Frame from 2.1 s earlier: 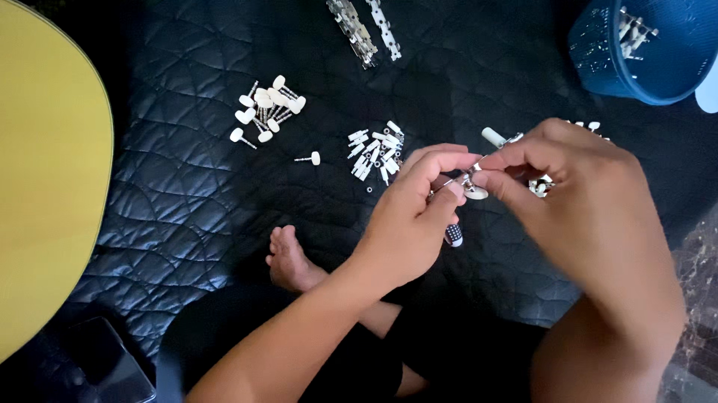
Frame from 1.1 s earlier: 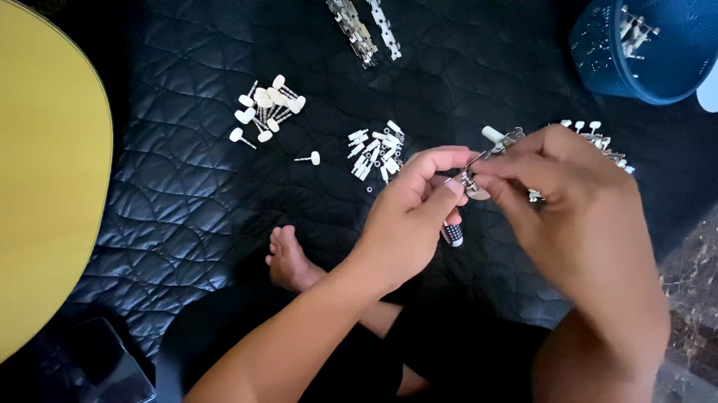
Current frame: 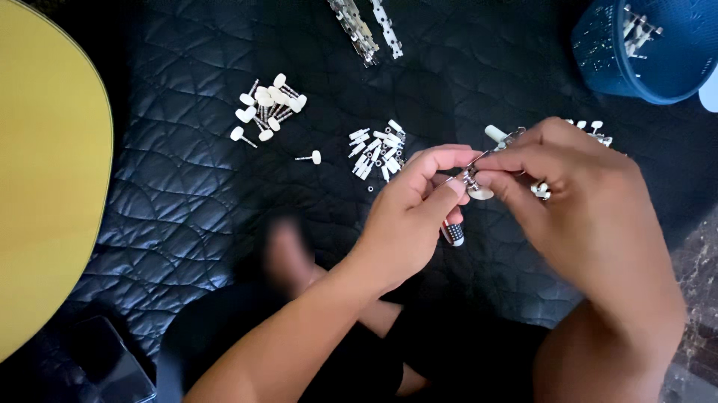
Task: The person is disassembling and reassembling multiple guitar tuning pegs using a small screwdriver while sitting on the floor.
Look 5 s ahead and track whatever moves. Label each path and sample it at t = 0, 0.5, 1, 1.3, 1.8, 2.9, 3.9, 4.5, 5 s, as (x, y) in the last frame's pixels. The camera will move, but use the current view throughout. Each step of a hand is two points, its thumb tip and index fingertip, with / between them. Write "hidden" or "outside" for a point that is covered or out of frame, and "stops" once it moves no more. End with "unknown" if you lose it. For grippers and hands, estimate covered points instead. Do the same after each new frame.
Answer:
metal guitar tuner strip with two cream knobs: (471, 169) (473, 168) (468, 164) (465, 162) (465, 166) (474, 180) (467, 184) stops
American flag pattern screwdriver: (451, 227) (451, 227) (451, 227) (455, 222) (597, 248) (563, 245) (534, 246) (509, 244) (503, 248)
left hand: (456, 183)/(477, 158) (455, 182)/(474, 157) (449, 179)/(470, 153) (447, 179)/(466, 151) (447, 182)/(464, 162) (455, 194)/(472, 176) (443, 200)/(467, 180) (440, 198)/(467, 181) (440, 194)/(466, 176)
right hand: (487, 180)/(479, 166) (487, 183)/(480, 163) (480, 201)/(486, 205) (448, 229)/(452, 213) (563, 264)/(598, 250) (529, 267)/(545, 250) (541, 273)/(576, 194) (523, 267)/(552, 206) (530, 268)/(525, 220)

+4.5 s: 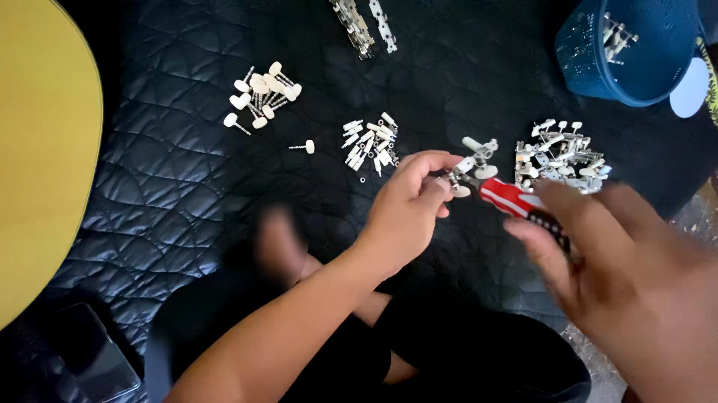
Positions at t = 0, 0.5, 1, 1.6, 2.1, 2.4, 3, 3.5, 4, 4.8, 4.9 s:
metal guitar tuner strip with two cream knobs: (462, 168) (459, 167) (453, 162) (457, 164) (465, 172) (457, 164) (444, 174) (448, 171) (453, 172) (455, 164) (453, 164)
American flag pattern screwdriver: (514, 201) (509, 196) (515, 192) (516, 195) (513, 195) (512, 199) (486, 214) (498, 211) (494, 213) (498, 216) (487, 208)
left hand: (438, 182)/(462, 167) (437, 179)/(461, 163) (434, 176)/(451, 156) (434, 175)/(459, 159) (442, 181)/(468, 162) (434, 174)/(460, 156) (429, 190)/(445, 170) (436, 187)/(452, 163) (436, 192)/(454, 169) (440, 185)/(455, 154) (440, 183)/(455, 151)
right hand: (515, 245)/(543, 188) (522, 244)/(519, 199) (520, 242)/(537, 160) (517, 241)/(536, 181) (521, 234)/(532, 189) (532, 257)/(533, 190) (492, 246)/(494, 214) (500, 243)/(498, 213) (499, 240)/(507, 216) (499, 232)/(500, 202) (493, 218)/(495, 194)

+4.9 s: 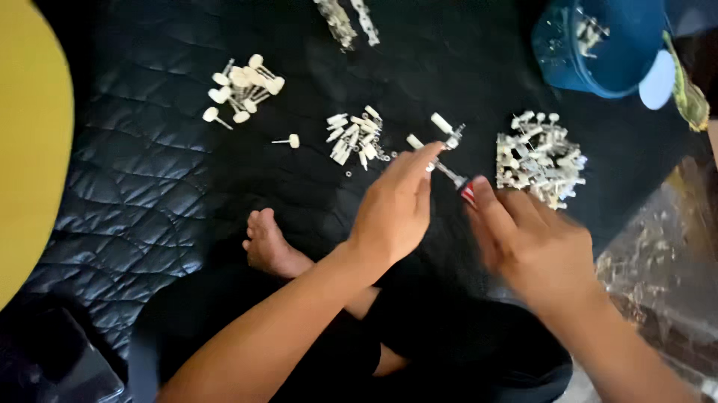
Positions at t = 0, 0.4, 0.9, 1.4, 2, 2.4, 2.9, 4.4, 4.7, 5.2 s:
metal guitar tuner strip with two cream knobs: (438, 154) (439, 148) (443, 155) (438, 158) (441, 152) (435, 145) (431, 151) (451, 154) (429, 153) (453, 185)
American flag pattern screwdriver: (471, 196) (479, 205) (478, 199) (485, 206) (480, 185) (482, 203) (476, 205) (514, 201) (491, 211) (507, 225)
left hand: (425, 174)/(439, 142) (427, 166)/(442, 136) (429, 175)/(445, 147) (423, 175)/(440, 148) (427, 170)/(445, 139) (420, 167)/(438, 133) (419, 172)/(432, 140) (438, 177)/(451, 149) (422, 171)/(429, 149) (433, 208)/(445, 185)
right hand: (477, 207)/(478, 183) (471, 230)/(481, 191) (480, 215)/(479, 189) (474, 213)/(478, 190) (478, 198)/(489, 171) (477, 224)/(476, 184) (460, 232)/(475, 190) (521, 206)/(515, 189) (467, 229)/(498, 201) (468, 218)/(482, 207)

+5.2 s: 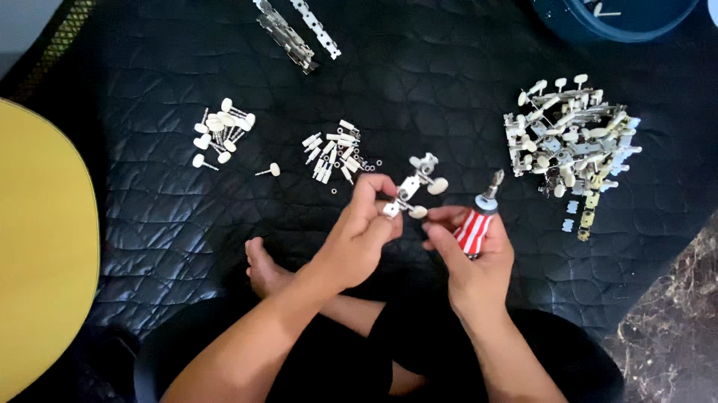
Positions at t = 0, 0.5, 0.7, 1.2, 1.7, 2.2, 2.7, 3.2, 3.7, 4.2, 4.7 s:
metal guitar tuner strip with two cream knobs: (406, 193) (423, 196) (425, 194) (424, 197) (405, 179) (406, 180) (407, 181) (384, 195) stops
American flag pattern screwdriver: (476, 229) (484, 229) (478, 235) (484, 221) (464, 220) (448, 237) (445, 236) (411, 227) (413, 236) (419, 231) (419, 231)
left hand: (387, 222)/(398, 195) (410, 219)/(414, 230) (408, 214)/(416, 227) (408, 215)/(415, 229) (393, 199)/(407, 211) (391, 199)/(391, 213) (393, 203)/(393, 212) (373, 210)/(370, 219) (374, 219)/(374, 215) (374, 214)/(372, 213) (376, 210)/(373, 210)
right hand: (428, 228)/(446, 211) (436, 222)/(465, 219) (435, 224)/(464, 219) (436, 219)/(459, 215) (454, 237)/(476, 205) (450, 253)/(455, 232) (447, 251)/(449, 230) (418, 245)/(414, 222) (420, 261)/(423, 242) (416, 247)/(418, 229) (420, 250)/(426, 228)

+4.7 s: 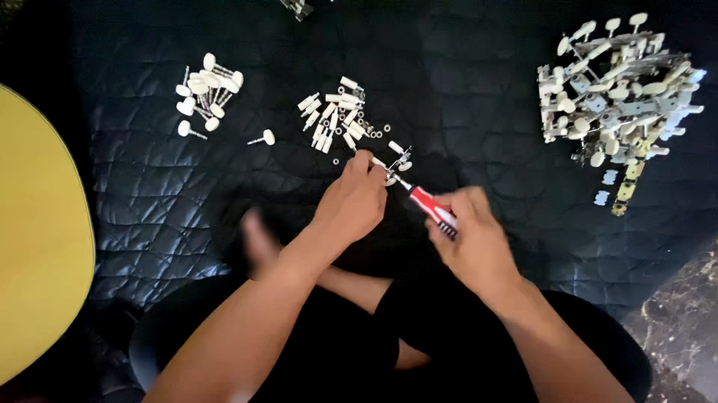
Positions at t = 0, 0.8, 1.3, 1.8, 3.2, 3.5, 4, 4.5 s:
right hand: (430, 227)/(438, 202) (428, 229)/(453, 196) (444, 226)/(458, 202) (439, 223)/(454, 202) (443, 196)/(442, 190) (444, 208)/(460, 192) (423, 208)/(426, 209) (441, 203)/(457, 185)

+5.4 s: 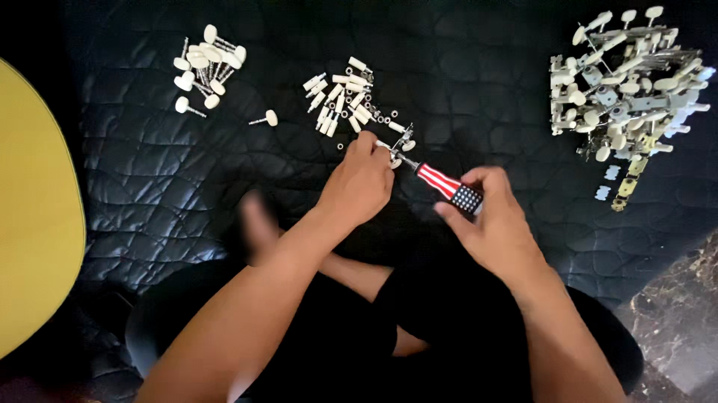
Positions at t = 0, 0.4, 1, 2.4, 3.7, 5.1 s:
metal guitar tuner strip with two cream knobs: (398, 146) (397, 143) (396, 142) (391, 138) outside (457, 115)
American flag pattern screwdriver: (442, 185) (445, 179) (430, 185) (472, 160) (462, 157) (462, 157)
left hand: (386, 164)/(379, 166) (387, 163)/(380, 163) (384, 161)/(377, 164) (382, 154)/(377, 159) (256, 23)/outside (443, 169)/(460, 128)
right hand: (443, 212)/(466, 183) (442, 207)/(473, 173) (425, 201)/(434, 185) (470, 174)/(476, 152) (350, 141)/(354, 133) (488, 166)/(483, 150)

